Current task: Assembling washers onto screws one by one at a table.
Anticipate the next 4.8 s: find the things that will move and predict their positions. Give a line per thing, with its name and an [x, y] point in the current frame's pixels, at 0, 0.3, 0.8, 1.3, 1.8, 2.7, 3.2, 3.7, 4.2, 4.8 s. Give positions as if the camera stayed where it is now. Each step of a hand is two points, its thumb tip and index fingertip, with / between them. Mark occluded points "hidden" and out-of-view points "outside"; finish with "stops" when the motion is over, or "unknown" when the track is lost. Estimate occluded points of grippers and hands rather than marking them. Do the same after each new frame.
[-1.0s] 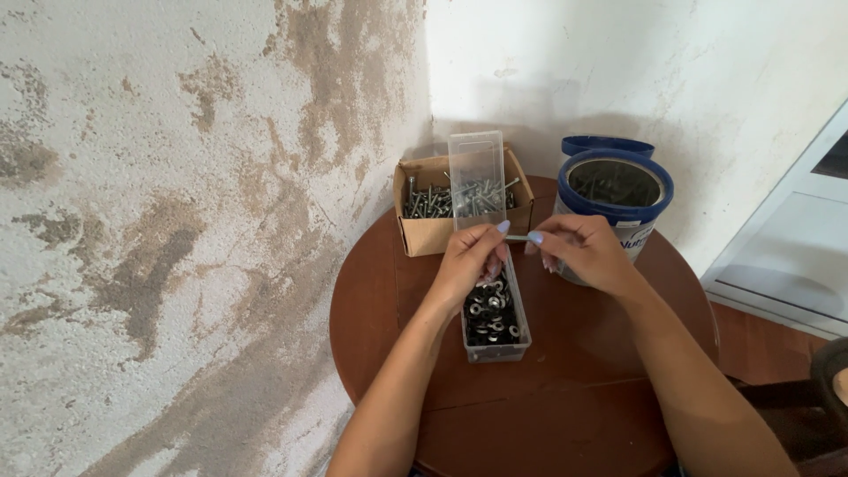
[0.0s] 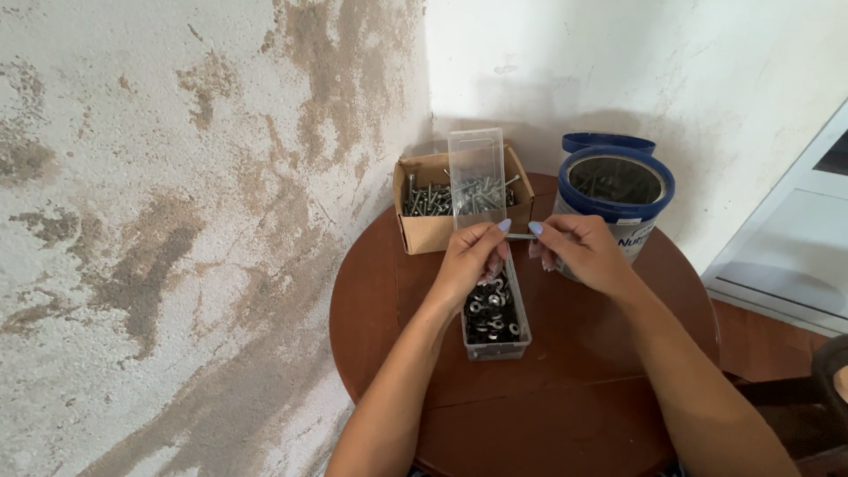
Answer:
right hand: [535, 225]/[530, 246] [532, 237]/[534, 218] [533, 234]/[531, 229] [529, 238]/[529, 221] [532, 237]/[531, 229] [529, 245]/[528, 219] [530, 235]/[530, 233] [523, 248]/[525, 220] [530, 242]/[533, 228] [525, 247]/[527, 221]

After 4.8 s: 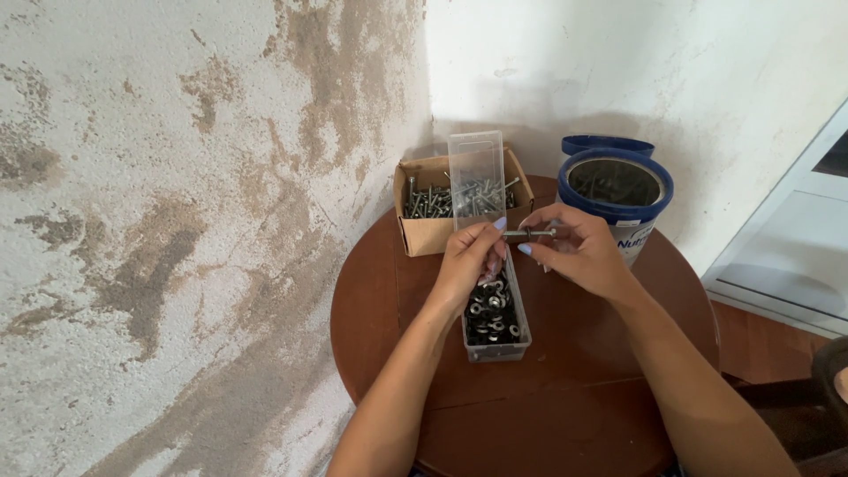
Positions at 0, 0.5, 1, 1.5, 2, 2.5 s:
long silver screw: [526, 233] [523, 241] [517, 225] [507, 231] stops
small black washer: [527, 233] [523, 230] [520, 227] [511, 230] stops
left hand: [500, 227]/[504, 253] [511, 231]/[513, 259] [492, 216]/[501, 240] [516, 237]/[511, 220] stops
right hand: [525, 248]/[527, 222] [531, 228]/[534, 258] [541, 214]/[543, 243] [531, 226]/[527, 237] [539, 220]/[528, 225] [531, 230]/[525, 233]

